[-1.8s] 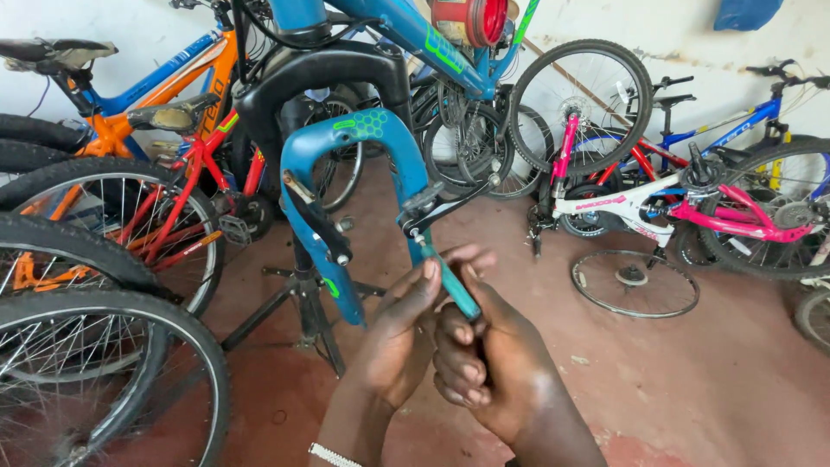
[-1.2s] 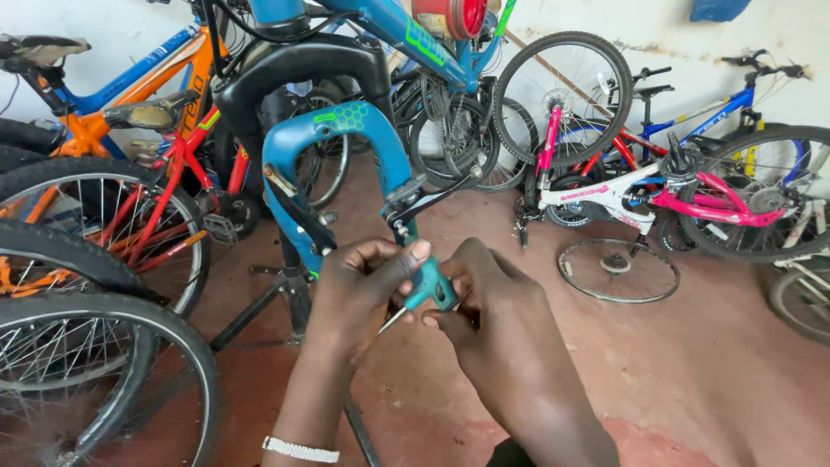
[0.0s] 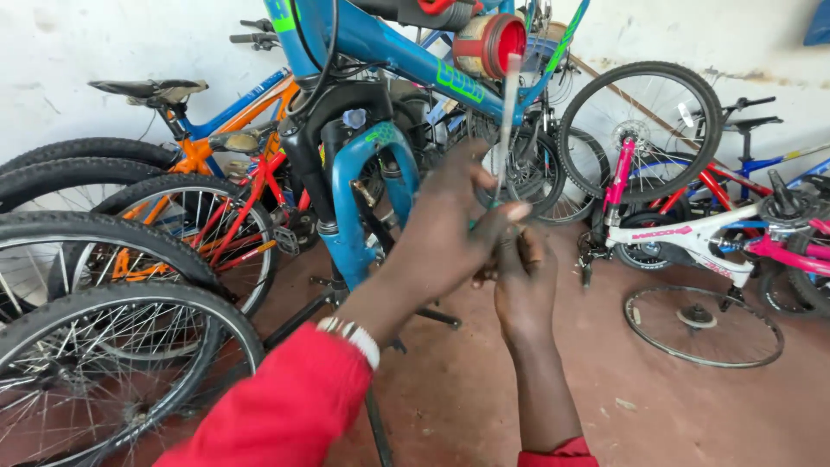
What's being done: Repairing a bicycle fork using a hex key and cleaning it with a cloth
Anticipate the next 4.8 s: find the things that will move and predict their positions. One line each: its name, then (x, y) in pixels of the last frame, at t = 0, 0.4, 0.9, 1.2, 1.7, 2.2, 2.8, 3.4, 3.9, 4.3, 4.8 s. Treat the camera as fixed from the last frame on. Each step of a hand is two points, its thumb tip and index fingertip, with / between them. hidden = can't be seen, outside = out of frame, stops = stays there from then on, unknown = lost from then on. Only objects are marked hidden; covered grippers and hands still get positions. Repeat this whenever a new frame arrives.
teal T-handle hex key: (493, 218) (499, 246) (490, 248) (485, 249) (488, 224) (484, 240) (485, 251) (476, 243) (476, 257) (482, 248) (482, 259)
left hand: (522, 207)/(489, 148) (479, 259)/(518, 219) (478, 258)/(495, 239) (442, 258)/(495, 210) (451, 246)/(443, 214) (422, 219)/(439, 212) (438, 223)/(450, 233) (426, 230)/(433, 247) (431, 235)/(454, 225) stops
right hand: (504, 226)/(498, 246) (502, 234)/(486, 266) (497, 247)/(503, 232) (500, 231)/(497, 228) (512, 222)/(499, 210) (506, 221)/(529, 221) (498, 240)/(498, 241) (481, 224)/(493, 249) (482, 253)/(497, 245) (514, 238)/(494, 250) (502, 233)/(485, 273)

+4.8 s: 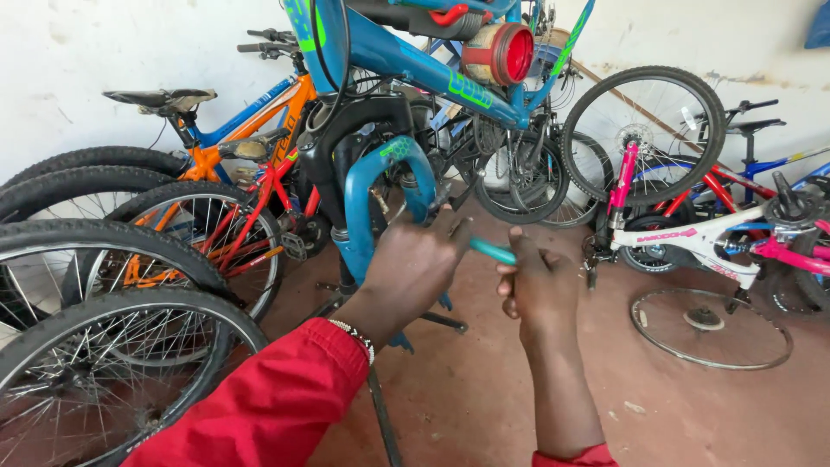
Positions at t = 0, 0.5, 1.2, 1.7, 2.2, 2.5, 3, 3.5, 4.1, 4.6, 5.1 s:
teal T-handle hex key: (497, 253) (491, 250) (487, 243) (483, 256) (488, 240) (488, 257) (478, 262) (483, 248) (479, 252) (471, 234) (485, 221)
left hand: (444, 233)/(465, 221) (441, 232)/(455, 228) (439, 243)/(458, 223) (434, 240)/(464, 220) (436, 240)/(457, 225) (434, 238)/(460, 225) (440, 239)/(466, 224) (378, 233)/(321, 230) (383, 233)/(367, 232) (383, 230)/(366, 237) (391, 221)/(364, 220)
right hand: (515, 227)/(500, 267) (504, 237)/(495, 238) (509, 225)/(509, 221) (494, 238)/(476, 272) (479, 254)/(492, 210) (509, 250)/(522, 241) (492, 239)/(489, 241) (494, 220)/(504, 231) (468, 266)/(469, 228) (481, 215)/(500, 224) (487, 226)/(497, 221)

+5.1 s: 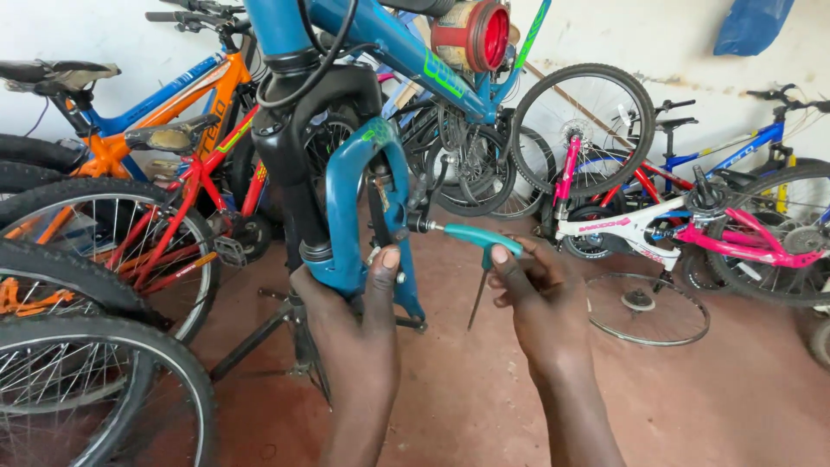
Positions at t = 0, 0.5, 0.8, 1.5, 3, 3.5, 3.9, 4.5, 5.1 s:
teal T-handle hex key: (486, 241) (488, 228) (476, 232) (484, 218) outside outside outside (453, 417) (436, 381)
blue and black bicycle fork: (361, 144) (359, 139) (363, 140) (365, 141) (364, 146) (318, 276) (314, 286) stops
left hand: (385, 257)/(342, 252) (390, 258)/(331, 238) (391, 255)/(343, 258) (399, 251)/(346, 254) (401, 261)/(332, 239) (367, 322)/(350, 321) (413, 408)/(421, 418) (440, 396)/(454, 415) (450, 372)/(449, 390)
right hand: (496, 252)/(503, 242) (492, 232)/(499, 227) (489, 215)/(491, 236) (497, 221)/(497, 206) (465, 269)/(455, 300) (442, 328)/(445, 342) (442, 425)/(441, 435) (457, 424)/(467, 411) (440, 398)/(450, 391)

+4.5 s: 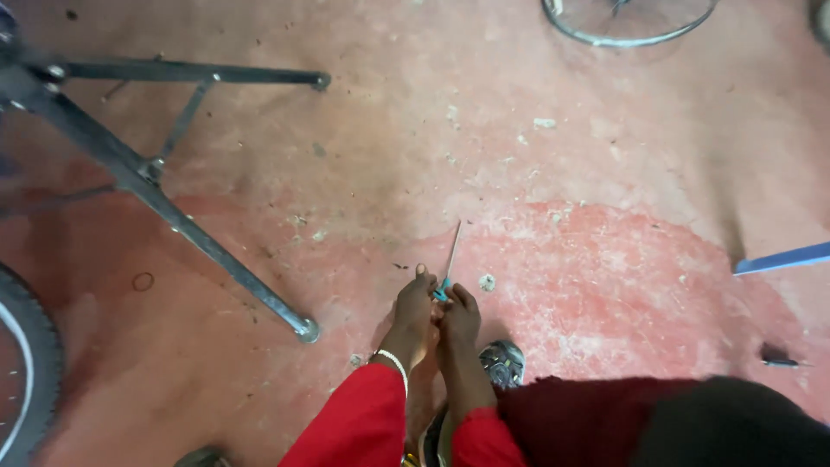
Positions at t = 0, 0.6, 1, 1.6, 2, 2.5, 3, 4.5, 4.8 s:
teal T-handle hex key: (444, 288) (423, 250) (433, 235) (587, 195) hidden hidden (317, 3) (263, 88) (355, 45)
blue and black bicycle fork: (281, 172) (281, 172) (281, 172) (281, 172) (238, 22) (254, 28) (267, 5) outside outside
left hand: (429, 268)/(444, 287) (437, 247)/(438, 267) (452, 217)/(455, 209) (457, 255)/(448, 306) (218, 134)/(288, 103) (369, 172)/(384, 169) (391, 103)/(378, 94) (335, 152)/(340, 97) (268, 204)/(258, 230)
right hand: (448, 299)/(457, 287) (430, 277)/(439, 270) (431, 248)/(444, 226) (546, 196)/(589, 161) (434, 220)/(439, 177) (376, 196)/(386, 165) (409, 155)/(419, 127) (401, 122)/(367, 161) (414, 112)/(456, 84)

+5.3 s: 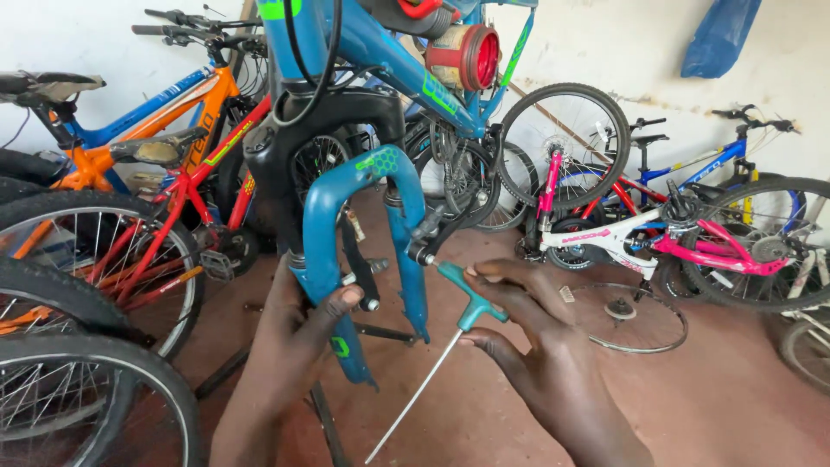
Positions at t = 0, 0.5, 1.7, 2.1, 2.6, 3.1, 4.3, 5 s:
teal T-handle hex key: (473, 301) (459, 281) (462, 315) (465, 319) (445, 331) (507, 322) hidden hidden
left hand: (352, 288)/(340, 244) (344, 284)/(327, 222) (312, 295)/(301, 247) (315, 290)/(288, 246) (315, 292)/(304, 271) (319, 294)/(282, 259) outside (429, 365)/(446, 401)
right hand: (464, 336)/(467, 277) (471, 263)/(472, 320) (489, 309)/(452, 311) (483, 308)/(464, 318) (464, 328)/(467, 354) (527, 323)/(530, 330) outside (547, 423)/(529, 456)

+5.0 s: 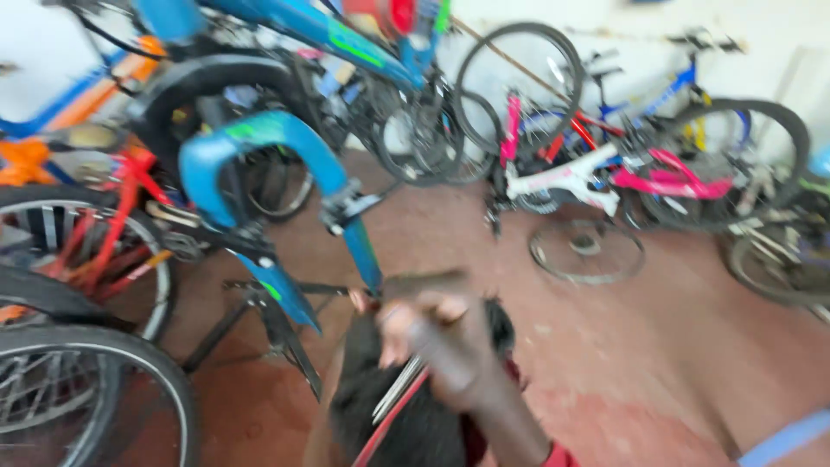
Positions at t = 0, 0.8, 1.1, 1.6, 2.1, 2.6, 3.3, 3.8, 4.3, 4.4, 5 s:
blue and black bicycle fork: (255, 132) (255, 132) (255, 132) (255, 132) (255, 132) (255, 132) (255, 139) (247, 149) (223, 155) (213, 155) (190, 171)
red folding hex key set: (397, 396) (411, 277) (453, 243) (408, 234) (415, 245) (403, 251) (398, 258) (399, 243) (336, 275) (330, 270) (275, 303)
maroon and black cloth: (409, 409) (372, 314) (358, 342) (374, 301) (369, 297) (354, 311) (358, 305) (299, 325) (256, 331) (261, 332) (220, 360)
left hand: (356, 300)/(376, 329) (333, 238)/(352, 243) (373, 281)/(382, 268) (408, 243)/(397, 230) (386, 238)/(384, 225) (368, 230)/(371, 237) (346, 197)/(312, 201) (310, 227)/(304, 219) (283, 243)/(271, 221) (271, 232)/(272, 233) (189, 236)/(202, 275)
right hand: (400, 316)/(403, 348) (409, 233)/(395, 240) (478, 207)/(463, 212) (417, 236)/(400, 251) (393, 258)/(388, 244) (376, 247)/(371, 243) (391, 211)/(389, 214) (374, 217)/(381, 221) (308, 252)/(313, 271) (301, 248)/(299, 267) (252, 283)/(270, 292)

